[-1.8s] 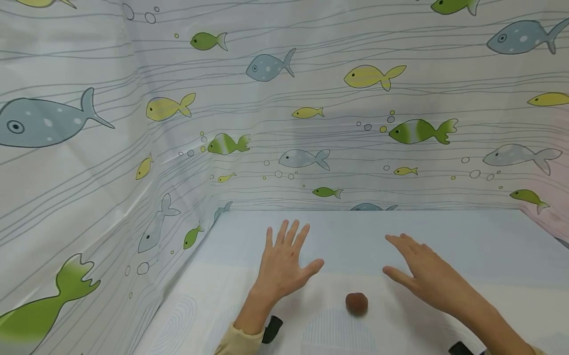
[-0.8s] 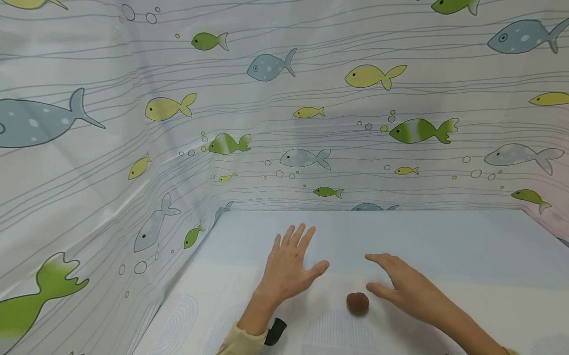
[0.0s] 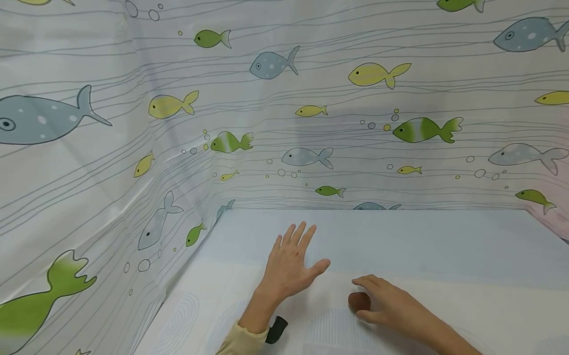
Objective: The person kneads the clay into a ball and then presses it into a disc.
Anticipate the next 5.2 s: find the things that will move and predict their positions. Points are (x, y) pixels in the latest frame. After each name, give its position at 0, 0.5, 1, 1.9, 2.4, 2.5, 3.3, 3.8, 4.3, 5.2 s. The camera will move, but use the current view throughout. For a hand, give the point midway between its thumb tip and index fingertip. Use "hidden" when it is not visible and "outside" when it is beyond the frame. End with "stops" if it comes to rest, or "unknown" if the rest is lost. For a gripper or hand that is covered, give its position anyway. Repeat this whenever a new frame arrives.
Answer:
brown clay ball: (359, 303) (360, 302) (361, 290) (361, 277) (357, 269) (357, 264) (353, 252) (345, 249) (344, 250) (332, 252)
right hand: (350, 301) (353, 306) (355, 295) (355, 281) (350, 272) (351, 268) (348, 255) (341, 255) (339, 256) (334, 246)

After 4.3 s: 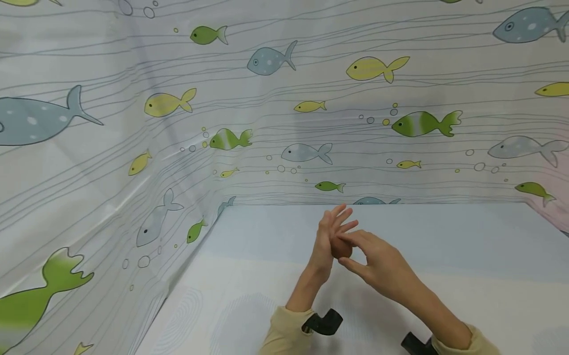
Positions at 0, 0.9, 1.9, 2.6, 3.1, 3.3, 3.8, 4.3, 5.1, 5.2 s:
brown clay ball: (341, 247) (330, 249) (368, 252) (391, 248) (373, 253) (354, 252) (345, 256) (371, 257) hidden hidden
left hand: (335, 210) (319, 207) (353, 221) (382, 232) (356, 218) (335, 210) (322, 206) (356, 219) (372, 223) (368, 221)
right hand: (336, 253) (332, 243) (368, 221) (405, 208) (371, 222) (356, 231) (352, 236) (378, 221) (380, 216) (373, 219)

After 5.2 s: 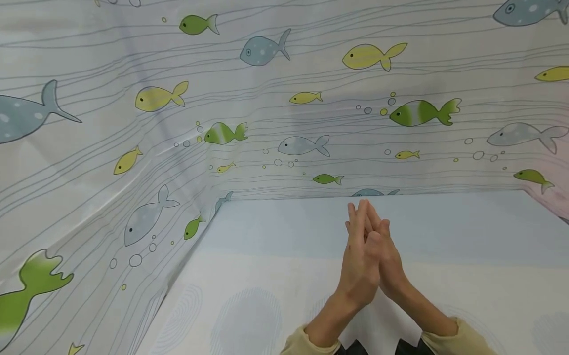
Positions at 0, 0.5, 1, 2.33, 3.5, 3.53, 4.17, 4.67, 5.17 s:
left hand: (366, 214) (331, 205) (329, 206) (363, 217) (323, 203) (324, 203) (358, 213) (375, 221) (365, 217)
right hand: (370, 212) (349, 227) (349, 230) (360, 221) (351, 236) (351, 236) (365, 222) unknown

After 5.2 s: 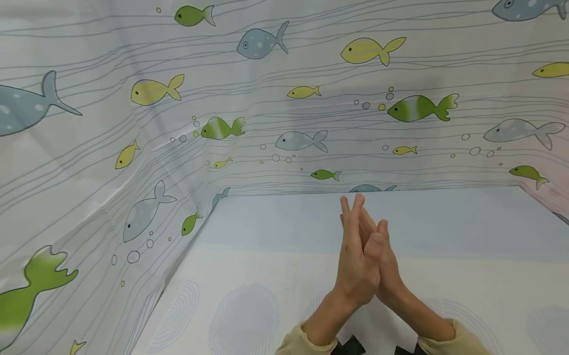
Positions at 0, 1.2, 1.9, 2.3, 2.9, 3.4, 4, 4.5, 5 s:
brown clay ball: hidden (346, 248) (368, 247) (372, 243) (387, 240) (371, 244) (347, 248) hidden hidden
left hand: (365, 212) (321, 200) (356, 211) (360, 213) (379, 225) (348, 209) (320, 199) (349, 205) (365, 212)
right hand: (364, 212) (357, 230) (374, 213) (379, 207) (398, 194) (373, 208) (355, 231) (367, 216) unknown

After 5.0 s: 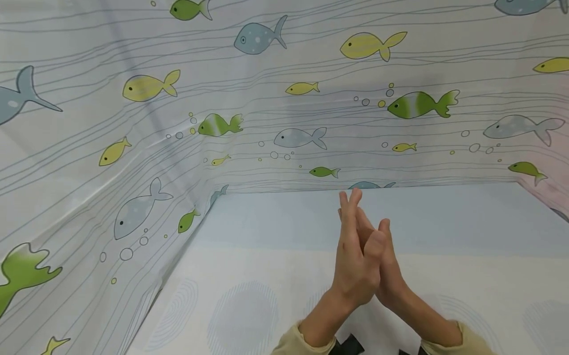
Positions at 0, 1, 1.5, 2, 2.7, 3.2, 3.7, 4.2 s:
brown clay ball: hidden (352, 246) (357, 246) (382, 247) (399, 245) (378, 256) (357, 255) (365, 257)
left hand: (365, 209) (331, 197) (337, 200) (364, 214) unknown

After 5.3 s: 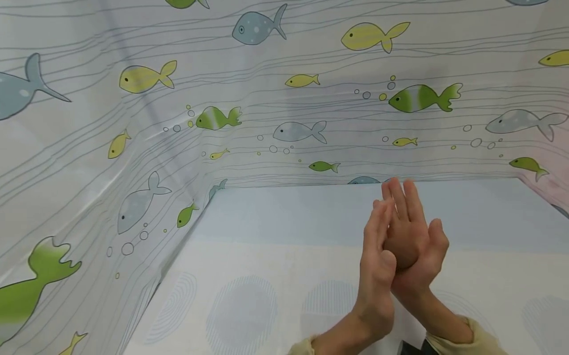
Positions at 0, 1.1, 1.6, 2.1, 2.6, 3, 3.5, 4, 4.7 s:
brown clay ball: (401, 251) (363, 251) (344, 246) (356, 249) (395, 243) (383, 242) (371, 246) (360, 249) (381, 251)
left hand: (380, 224) (341, 202) (308, 190) (332, 198) (387, 224) (377, 218) (364, 209) (335, 196) (362, 205)
right hand: (416, 199) (373, 220) (357, 239) (370, 223) (403, 192) (388, 196) (378, 210) (369, 225) (384, 209)

